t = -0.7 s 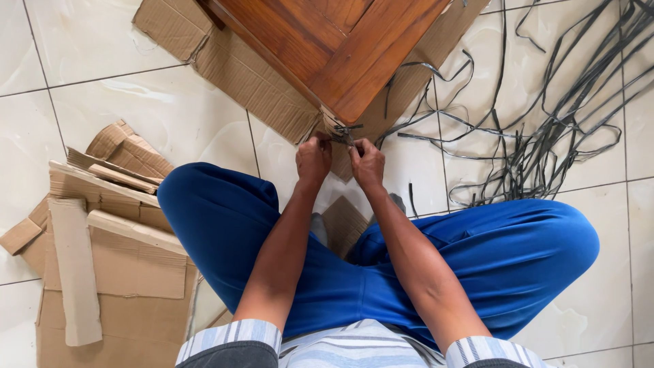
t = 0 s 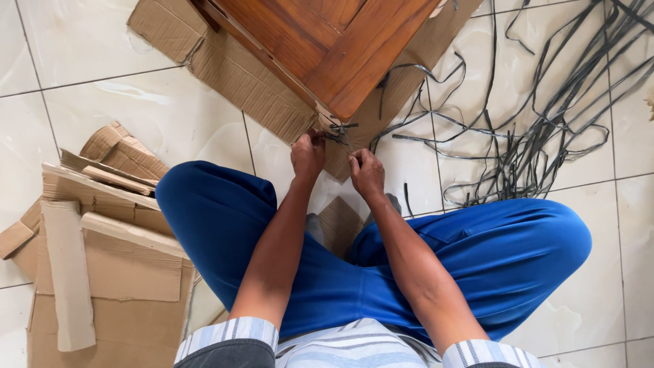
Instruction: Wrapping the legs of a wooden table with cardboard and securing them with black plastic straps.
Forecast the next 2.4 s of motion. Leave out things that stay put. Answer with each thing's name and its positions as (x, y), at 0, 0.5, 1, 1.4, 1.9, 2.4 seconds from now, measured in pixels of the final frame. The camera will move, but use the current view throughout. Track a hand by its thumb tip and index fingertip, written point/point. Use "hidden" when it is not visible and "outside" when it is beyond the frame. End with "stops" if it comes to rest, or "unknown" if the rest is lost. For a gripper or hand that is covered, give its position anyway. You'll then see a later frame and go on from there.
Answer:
knotted black plastic strap: (338, 135) (345, 139) (347, 151) (337, 147) (334, 150) (321, 143)
long curled black plastic strap: (429, 107) (435, 109) (437, 112) (433, 116) (448, 118) (448, 118)
left hand: (320, 137)/(320, 135) (350, 165)/(344, 166) (352, 177)/(351, 174) (356, 179)/(356, 175) (360, 187)/(362, 183) (341, 191)/(339, 188)
right hand: (351, 157)/(354, 158) (377, 143)/(383, 126) (390, 141)/(398, 123) (409, 166)/(427, 149) (425, 199)/(434, 200) (409, 148)/(416, 131)

